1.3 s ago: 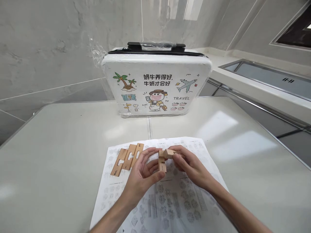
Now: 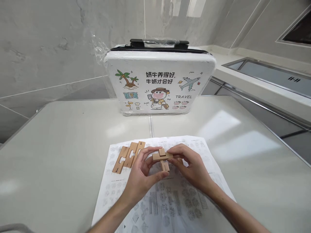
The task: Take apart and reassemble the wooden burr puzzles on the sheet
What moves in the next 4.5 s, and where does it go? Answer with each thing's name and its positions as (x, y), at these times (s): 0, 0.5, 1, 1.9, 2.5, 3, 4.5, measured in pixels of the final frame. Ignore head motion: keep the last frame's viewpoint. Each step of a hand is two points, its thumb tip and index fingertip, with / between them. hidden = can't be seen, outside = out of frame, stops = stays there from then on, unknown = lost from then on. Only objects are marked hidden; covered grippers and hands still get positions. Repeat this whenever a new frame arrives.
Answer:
light notched wooden block: (164, 162) (165, 163) (165, 162) (161, 159) (161, 161) (170, 170) (168, 152)
light notched wooden block: (162, 157) (162, 156) (162, 156) (158, 153) (158, 153) (166, 162) (168, 150)
light notched wooden block: hidden hidden hidden (179, 155) (175, 162) (176, 165) (170, 151)
left hand: (167, 172)/(158, 150) (162, 159)/(159, 149) (168, 171)/(157, 150) (165, 167)/(153, 149) (165, 169)/(152, 151) (171, 180)/(163, 161) (169, 173)/(156, 146)
right hand: (170, 158)/(168, 155) (170, 157)/(169, 153) (172, 153)/(170, 150) (176, 145)/(169, 147) (176, 153)/(172, 168) (175, 153)/(180, 171) (174, 148)/(178, 167)

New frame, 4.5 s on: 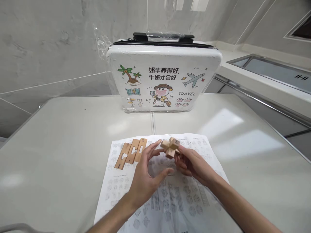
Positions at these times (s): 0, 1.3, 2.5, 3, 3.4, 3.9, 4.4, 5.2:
light notched wooden block: (170, 148) (196, 134) stops
light notched wooden block: (170, 146) (196, 134) stops
light notched wooden block: (172, 148) (196, 134) stops
flat C-notched wooden slat: (122, 156) (122, 156) (148, 166) (147, 163) (143, 154) (146, 151) (159, 166) (159, 171)
flat C-notched wooden slat: (132, 151) (132, 151) (152, 163) (157, 159) stops
flat wooden slat with closed slot: (140, 150) (140, 150) (157, 159) (167, 163) (167, 161) (172, 157) (170, 162) (169, 168)
left hand: (171, 169)/(158, 143) (167, 166)/(168, 159) (164, 179)/(162, 146) (154, 181)/(153, 148) (142, 160)/(138, 155) (144, 153)/(143, 163) (152, 165)/(154, 178) (154, 171)/(152, 183)
right hand: (176, 145)/(179, 163) (179, 141)/(185, 152) (173, 148)/(175, 157) (163, 178)/(162, 151) (165, 175)/(164, 148) (168, 172)/(169, 143) (174, 185)/(169, 147) (176, 196)/(165, 153)

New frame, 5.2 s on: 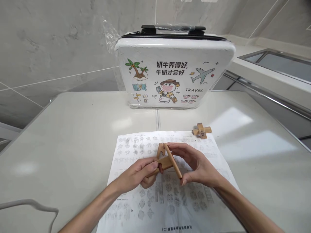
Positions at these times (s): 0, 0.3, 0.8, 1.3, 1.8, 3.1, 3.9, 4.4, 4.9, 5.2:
flat C-notched wooden slat: (164, 164) (166, 163) (167, 164) (162, 159) (152, 147) (151, 146) (155, 149) (155, 150) (156, 152) (160, 159)
flat C-notched wooden slat: (160, 151) (160, 151) (160, 151) (160, 156) (161, 161) (186, 148) (175, 145) (169, 151) (169, 152) (163, 154)
flat wooden slat with closed slot: (173, 162) (170, 164) (167, 166) (163, 158) (152, 144) (153, 143) (156, 145) (152, 145) (152, 146) (160, 154)
left hand: (159, 164)/(156, 176) (160, 164)/(159, 176) (162, 165)/(165, 176) (159, 158)/(158, 170) (151, 148)/(157, 154) (149, 148)/(158, 150) (152, 152)/(162, 154) (153, 152)/(165, 154) (154, 154)/(165, 156) (157, 160)/(168, 165)
right hand: (180, 189)/(170, 147) (175, 192)/(168, 150) (172, 194)/(164, 153) (173, 182)/(165, 146) (163, 172)/(160, 147) (184, 142)/(177, 149) (178, 152)/(173, 144) (175, 156)/(174, 152) (174, 156)/(173, 152) (172, 158)/(169, 155)

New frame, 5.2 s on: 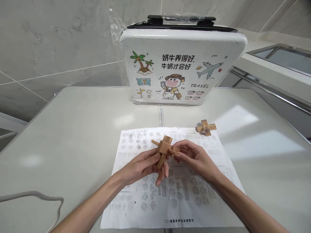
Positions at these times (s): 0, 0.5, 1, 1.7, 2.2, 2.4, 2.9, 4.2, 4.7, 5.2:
flat C-notched wooden slat: (164, 153) (167, 159) (168, 158) (182, 132) (191, 127) (192, 127) (192, 126) (196, 133) stops
flat C-notched wooden slat: (166, 149) (162, 153) (162, 155) (182, 132) (191, 125) (191, 125) (191, 124) (196, 133) stops
flat wooden slat with closed slot: (164, 148) (168, 156) (170, 159) (182, 133) (191, 128) (192, 128) (192, 127) (196, 132) stops
left hand: (161, 154)/(171, 159) (168, 169)/(169, 178) (166, 168)/(165, 181) (161, 157)/(160, 171) (162, 161)/(159, 170) (162, 161)/(159, 170) (164, 162)/(159, 170) (123, 136)/(119, 145) (122, 180)/(116, 194) (129, 195)/(124, 204)
right hand: (175, 153)/(172, 150) (173, 156)/(170, 155) (175, 158)/(175, 160) (186, 138)/(183, 147) (192, 133)/(192, 135) (192, 132)/(192, 133) (192, 131)/(190, 128) (179, 162)/(177, 165) (190, 192)/(187, 192) (194, 203)/(188, 197)

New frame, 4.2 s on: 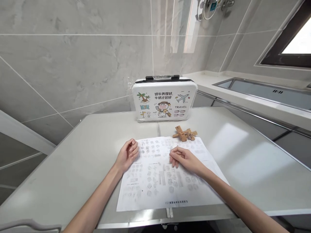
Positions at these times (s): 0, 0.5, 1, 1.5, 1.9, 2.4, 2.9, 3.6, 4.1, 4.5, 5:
light notched wooden block: (191, 135) (191, 135) (191, 135) (191, 135) (191, 135) (191, 135) (191, 135) (191, 135) (183, 136) (158, 151) (160, 156)
light notched wooden block: (191, 135) (191, 135) (191, 135) (191, 135) (191, 135) (191, 135) (191, 135) (191, 135) (183, 136) (158, 151) (160, 156)
light notched wooden block: (191, 135) (191, 135) (191, 135) (191, 135) (191, 135) (191, 135) (191, 135) (191, 135) (183, 136) (158, 151) (160, 156)
left hand: (135, 139)/(132, 146) (135, 166)/(130, 179) (139, 180)/(136, 189) (138, 179)/(135, 187) (138, 179)/(136, 186) (139, 180)/(136, 188) (140, 182)/(137, 189) (156, 160)/(155, 164) (160, 155)/(158, 154) (163, 157)/(162, 145) (165, 166)/(162, 149)
right hand: (171, 152)/(171, 159) (180, 173)/(180, 178) (184, 180)/(181, 181) (185, 178)/(183, 181) (186, 177)/(185, 181) (188, 178)/(186, 182) (190, 181)/(188, 184) (190, 137)/(190, 134) (189, 139)/(187, 136) (166, 151)/(164, 149) (163, 165)/(160, 163)

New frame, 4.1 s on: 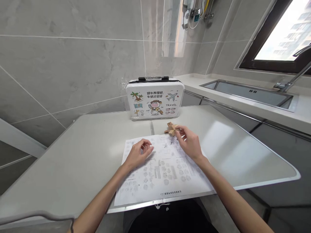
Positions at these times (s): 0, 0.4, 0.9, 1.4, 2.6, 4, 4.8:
light notched wooden block: (172, 130) (150, 143) (152, 148) (153, 148) (145, 143) (146, 150) (149, 153)
light notched wooden block: (172, 130) (150, 143) (152, 148) (153, 148) (146, 142) (159, 148) (160, 154)
light notched wooden block: (172, 130) (150, 143) (152, 148) (153, 148) (155, 149) (154, 152) (154, 152)
left hand: (152, 147)/(151, 148) (155, 149)/(154, 139) (156, 156)/(154, 143) (158, 156)/(154, 144) (143, 138)/(146, 145) (147, 140)/(148, 147) (151, 146)/(152, 150)
right hand: (177, 131)/(176, 129) (156, 142)/(156, 142) (154, 154)/(152, 155) (154, 153)/(156, 148) (154, 156)/(154, 143) (161, 140)/(162, 145) (160, 145)/(161, 149)

